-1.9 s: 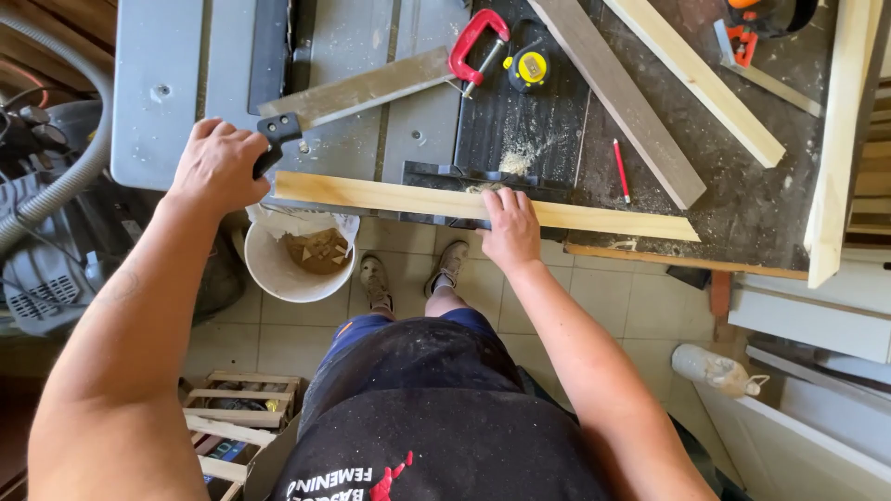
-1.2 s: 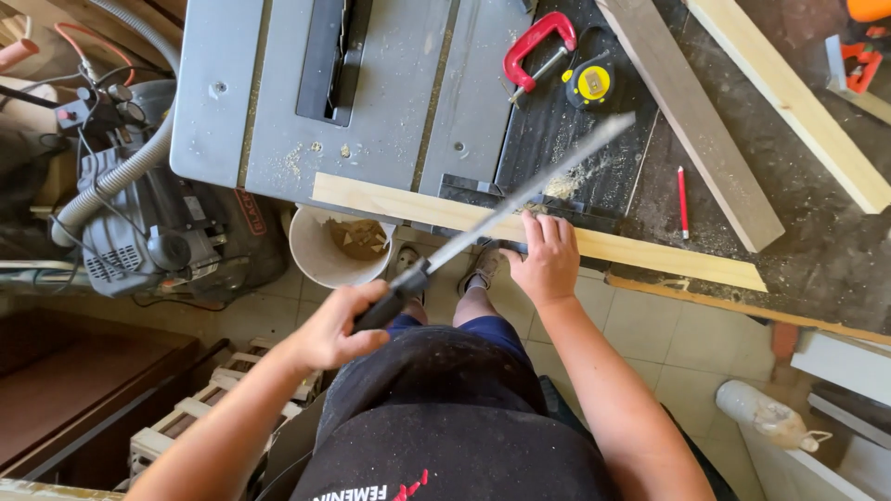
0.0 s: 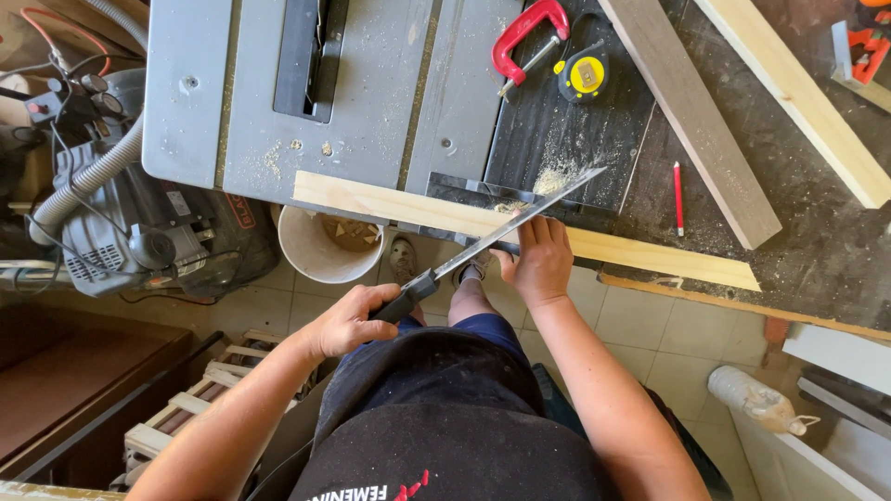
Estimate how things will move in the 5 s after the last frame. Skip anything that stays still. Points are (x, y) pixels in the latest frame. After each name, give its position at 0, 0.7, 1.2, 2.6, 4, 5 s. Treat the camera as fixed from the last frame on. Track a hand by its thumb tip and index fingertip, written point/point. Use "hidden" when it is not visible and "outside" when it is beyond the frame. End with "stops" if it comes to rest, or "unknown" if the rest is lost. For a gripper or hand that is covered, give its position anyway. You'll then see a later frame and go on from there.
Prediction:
hand saw with black handle: (480, 245) (483, 239) (490, 233) (490, 233) (497, 236) (481, 234)
left hand: (398, 330)/(394, 323) (411, 321)/(399, 312) (414, 329)/(414, 280) (413, 309)/(424, 284) (413, 312)/(423, 291) (406, 316)/(417, 300)
right hand: (493, 253)/(518, 220) (505, 249)/(528, 229) (504, 249)/(526, 233) (493, 242)/(518, 233) (528, 235)/(530, 229) (524, 227)/(523, 227)

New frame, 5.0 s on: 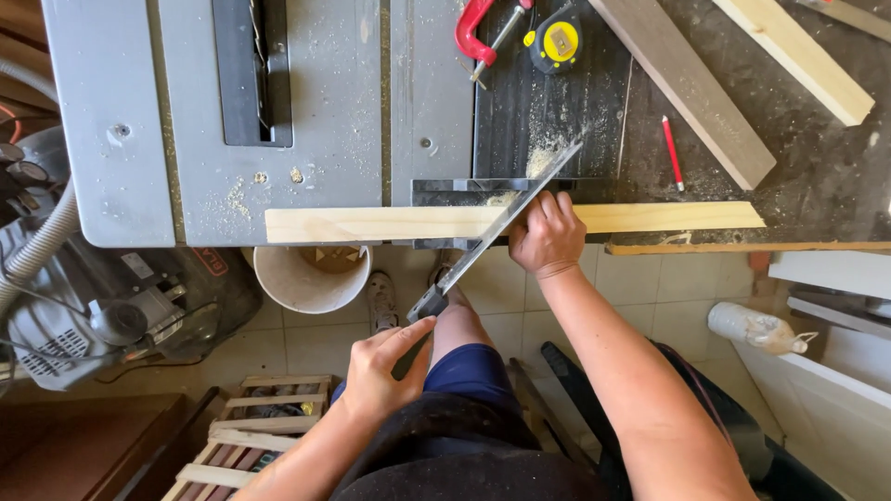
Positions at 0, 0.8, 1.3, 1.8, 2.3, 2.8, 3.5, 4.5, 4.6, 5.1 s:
hand saw with black handle: (490, 237) (509, 212) (494, 230) (508, 213) (507, 218) (490, 236) (488, 240) (488, 238) (492, 231) (506, 215)
left hand: (428, 343)/(437, 324) (447, 304)/(458, 284) (425, 334)/(435, 315) (449, 310)/(458, 290) (445, 316)/(452, 294) (432, 344)/(442, 324) (425, 350)/(433, 328) (428, 346)/(440, 326) (436, 336)/(445, 317) (448, 313)/(460, 295)
right hand: (529, 219)/(528, 219) (533, 217)/(530, 216) (531, 216)/(529, 214) (529, 221)/(526, 215) (530, 219)/(531, 214) (531, 220)/(527, 216) (517, 203)/(526, 209) (530, 221)/(527, 216) stops

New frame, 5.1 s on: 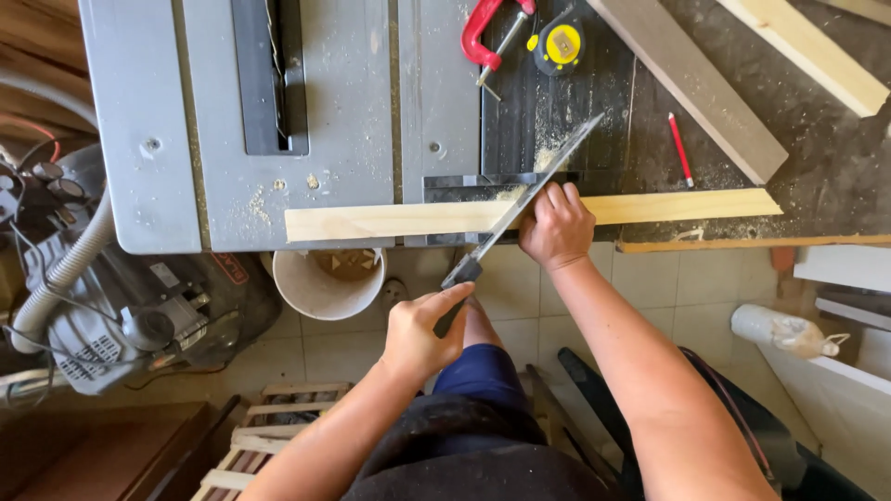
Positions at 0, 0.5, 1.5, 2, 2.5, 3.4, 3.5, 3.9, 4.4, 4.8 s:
hand saw with black handle: (515, 210) (502, 228) (508, 216) (498, 228) (500, 230) (509, 213) (513, 209) (513, 208) (529, 198) (540, 188)
long pale wood strip with mitered end: (529, 214) (530, 215) (521, 212) (523, 213) (528, 213) (538, 197) (541, 194) (541, 193) (570, 195) (582, 194)
black plastic miter box: (500, 193) (500, 193) (500, 193) (500, 193) (502, 193) (512, 175) (515, 172) (517, 172) (520, 177) (527, 174)
left hand: (461, 307)/(472, 289) (443, 327)/(452, 305) (456, 312)/(464, 293) (441, 328)/(451, 310) (445, 330)/(455, 313) (455, 304)/(465, 285) (454, 302)/(465, 281) (454, 302)/(464, 282) (467, 291)/(473, 271) (477, 277)/(481, 260)
right hand: (539, 211)/(535, 208) (540, 210)/(537, 207) (534, 206)/(533, 213) (535, 202)/(530, 211) (532, 203)/(531, 210) (542, 190)/(541, 197) stops

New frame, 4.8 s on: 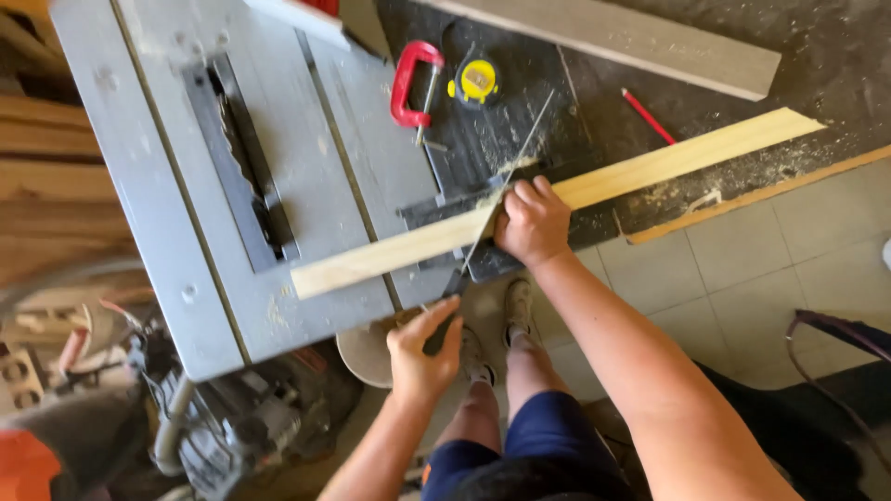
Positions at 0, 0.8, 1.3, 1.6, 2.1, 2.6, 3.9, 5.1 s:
hand saw with black handle: (491, 214) (478, 235) (472, 242) (475, 239) (478, 211) (473, 217) (467, 233) (477, 205)
long pale wood strip with mitered end: (550, 200) (548, 196) (546, 192) (547, 195) (538, 189) stops
left hand: (458, 319)/(457, 302) (453, 342)/(456, 326) (450, 348)/(450, 331) (445, 355)/(447, 339) (458, 304)/(462, 294) (449, 322)/(455, 309) (447, 331)/(450, 322) (459, 292)/(464, 281)
right hand: (514, 208)/(517, 218) (511, 200)/(509, 206) (509, 200)/(513, 211) (510, 195)/(512, 208) (507, 196)/(507, 204) stops

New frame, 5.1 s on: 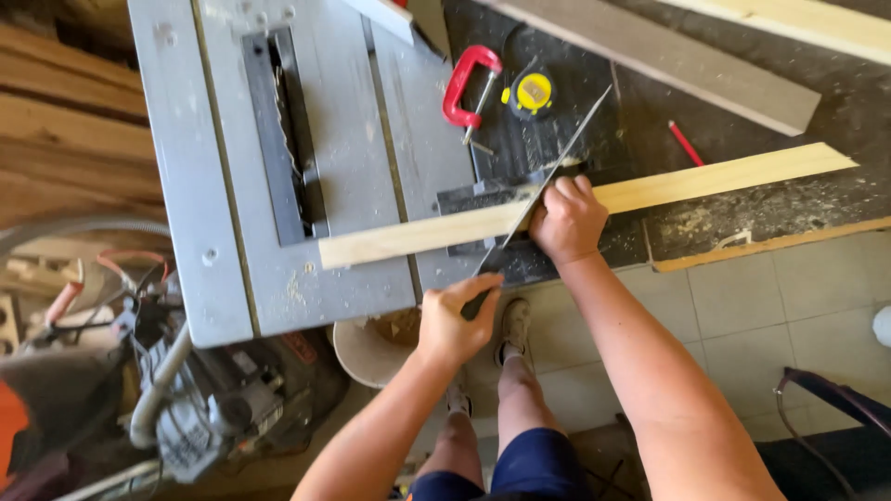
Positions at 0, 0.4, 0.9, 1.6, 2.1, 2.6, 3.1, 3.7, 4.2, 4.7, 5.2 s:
hand saw with black handle: (529, 209) (537, 206) (514, 245) (522, 218) (516, 234) (534, 201) (522, 216) (529, 209) (532, 202) (517, 240) (533, 214)
left hand: (496, 292)/(504, 281) (493, 295)/(502, 283) (465, 350)/(469, 337) (481, 311)/(491, 299) (473, 333)/(482, 326) (496, 288)/(503, 276) (476, 314)/(486, 302) (489, 300)/(501, 287) (488, 301)/(498, 289) (477, 341)/(483, 328) (492, 308)/(503, 296)

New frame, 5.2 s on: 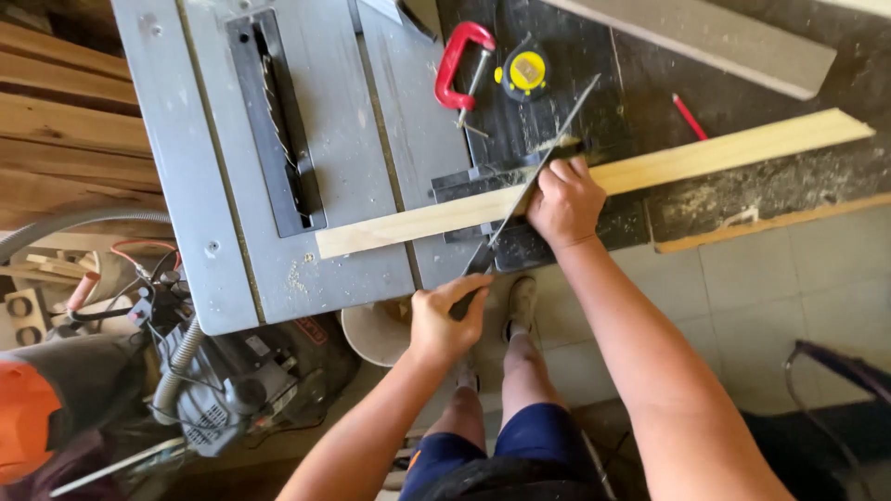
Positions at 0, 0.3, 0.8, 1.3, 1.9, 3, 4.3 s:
hand saw with black handle: (522, 196) (515, 220) (527, 211) (588, 214) (699, 186) (733, 188) (750, 156)
long pale wood strip with mitered end: (588, 184) (589, 182) (596, 185) (648, 184) (745, 178) (759, 173) (758, 171)
black plastic miter box: (510, 178) (515, 183) (523, 182) (583, 187) (677, 166) (691, 159) (687, 159)
left hand: (485, 291)/(494, 280) (474, 324)/(484, 313) (475, 314)/(477, 300) (543, 322)/(548, 308) (630, 286)/(636, 272) (668, 273)/(683, 253) (687, 245)/(700, 230)
right hand: (549, 183)/(547, 196) (552, 184)/(547, 195) (560, 169)/(553, 189) (615, 186)/(610, 195) (702, 180)/(709, 183) (737, 160)/(742, 171) (730, 168)/(734, 169)

